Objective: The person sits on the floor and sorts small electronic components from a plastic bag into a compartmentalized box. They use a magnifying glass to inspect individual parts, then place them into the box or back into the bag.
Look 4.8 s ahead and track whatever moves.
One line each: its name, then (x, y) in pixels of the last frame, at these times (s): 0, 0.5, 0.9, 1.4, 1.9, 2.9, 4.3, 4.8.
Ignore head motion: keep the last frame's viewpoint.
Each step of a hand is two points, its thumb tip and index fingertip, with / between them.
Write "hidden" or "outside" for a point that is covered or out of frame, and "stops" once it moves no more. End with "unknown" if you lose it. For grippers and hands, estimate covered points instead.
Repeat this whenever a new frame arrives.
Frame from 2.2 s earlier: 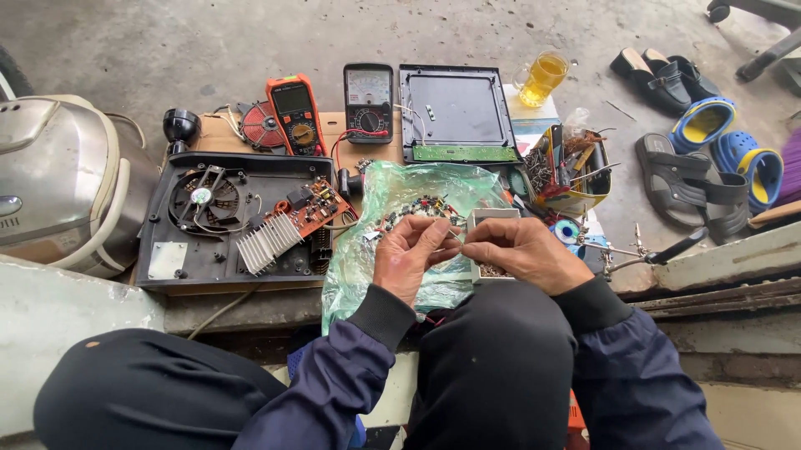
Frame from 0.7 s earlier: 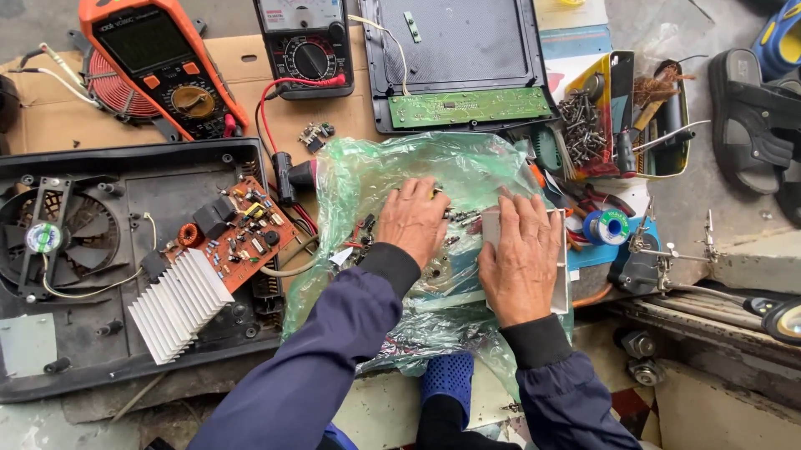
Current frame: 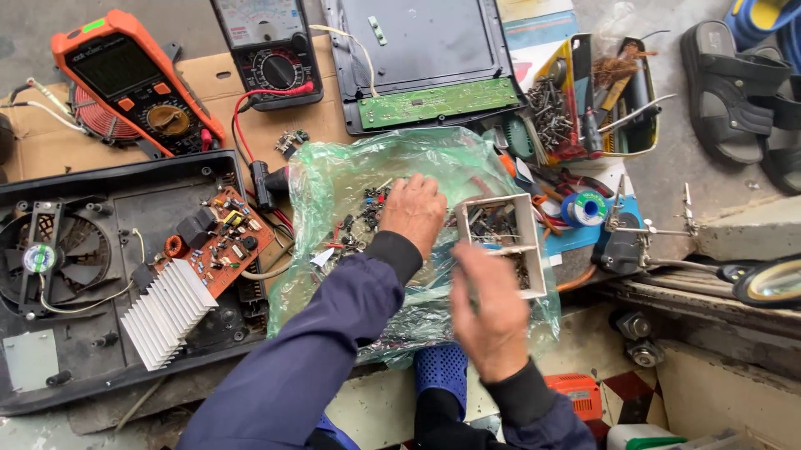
left hand: (437, 209)/(432, 208) (437, 206)/(424, 209) (431, 208)/(424, 207) (430, 194)/(418, 197) (420, 209)/(421, 208) (391, 264)/(389, 251) (423, 254)/(424, 237) (408, 219)/(405, 209)
right hand: (457, 272)/(458, 241) (423, 290)/(417, 265) (421, 290)/(416, 267) (421, 295)/(417, 270) (421, 291)/(417, 268) (420, 247)/(422, 246) (467, 248)/(465, 241) (462, 245)/(460, 223)

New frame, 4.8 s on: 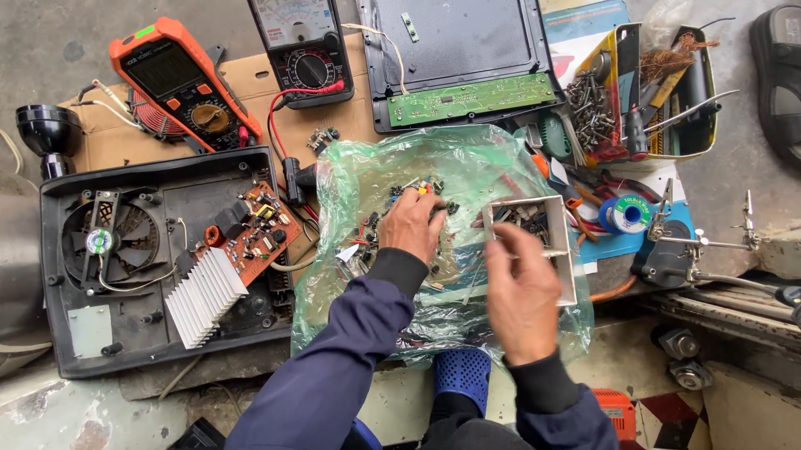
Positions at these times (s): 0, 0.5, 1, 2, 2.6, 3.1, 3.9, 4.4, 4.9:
left hand: (442, 216)/(440, 206) (408, 226)/(400, 223) (411, 227)/(406, 216) (381, 222)/(397, 207) (386, 221)/(403, 207) (398, 230)/(407, 215) (414, 229)/(420, 236) (445, 226)/(441, 206) (436, 226)/(432, 215)
right hand: (495, 246)/(495, 223) (442, 216)/(448, 204) (440, 232)/(445, 226) (454, 235)/(443, 216) (440, 236)/(434, 219) (434, 237)/(431, 225) (440, 242)/(427, 243) (538, 211)/(517, 198) (452, 236)/(457, 214)

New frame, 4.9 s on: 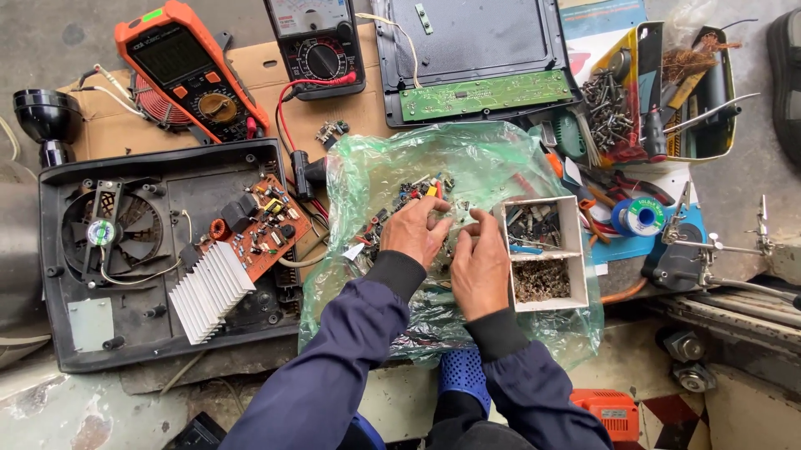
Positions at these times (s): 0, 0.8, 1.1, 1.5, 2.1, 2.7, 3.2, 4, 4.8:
small dark electronic component: hidden hidden hidden hidden hidden (395, 357) (396, 354) (409, 349) (412, 353)
left hand: (448, 224)/(445, 212) (458, 210)/(457, 209) (443, 220)/(437, 219) (428, 257)/(426, 241) (403, 264)/(428, 249) (367, 316)/(400, 293) (352, 302)/(392, 282) (366, 305)/(404, 284) (371, 306)/(408, 287)
right hand: (466, 235)/(471, 212) (467, 245)/(464, 244) (462, 265)/(463, 257) (473, 274)/(470, 259) (729, 331)/(719, 298) (458, 376)/(453, 352) (410, 372)/(409, 353) (410, 365)/(413, 355) (437, 338)/(427, 323)

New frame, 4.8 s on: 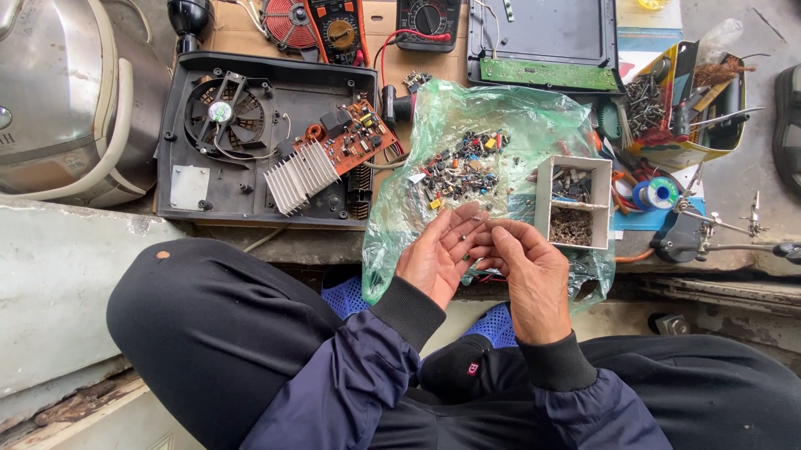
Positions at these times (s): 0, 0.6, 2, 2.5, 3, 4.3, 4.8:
green plastic bag: (488, 190) (488, 190) (488, 190) (488, 190) (488, 190) (508, 162) (517, 154)
left hand: (444, 208)/(472, 204) (451, 214)/(478, 209) (405, 76)/(422, 72) (465, 59)/(471, 44) (581, 164)/(579, 143) outside outside
right hand: (499, 231)/(489, 223) (465, 243)/(468, 236) (593, 153)/(584, 153) (617, 119)/(594, 125) (593, 147)/(576, 160) (450, 218)/(454, 207) (503, 201)/(528, 193)

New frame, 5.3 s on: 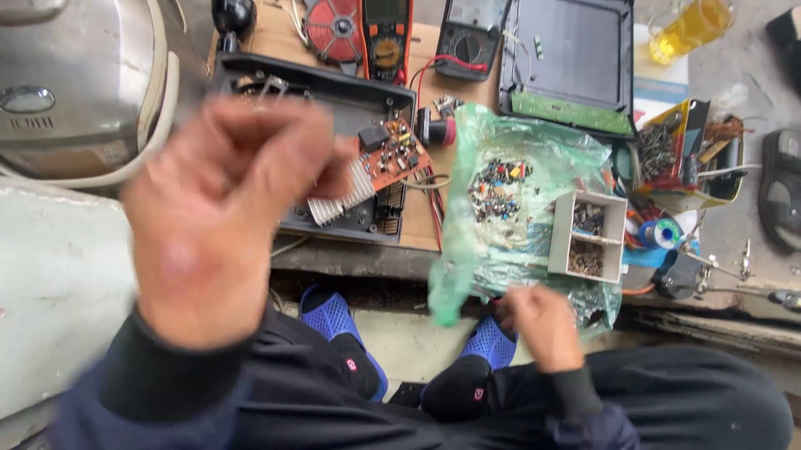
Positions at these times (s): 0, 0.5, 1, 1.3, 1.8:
red and black test leads: (437, 215) (437, 215) (437, 215) (437, 215) (487, 301)
left hand: (318, 149)/(317, 130) (476, 277)/(471, 274) (450, 294)/(443, 294) (482, 301)/(473, 301) (476, 299)/(475, 299)
right hand: (511, 289)/(503, 305) (438, 280)/(477, 242) (498, 259)/(503, 240) (509, 261)/(512, 244) (541, 302)/(528, 291)

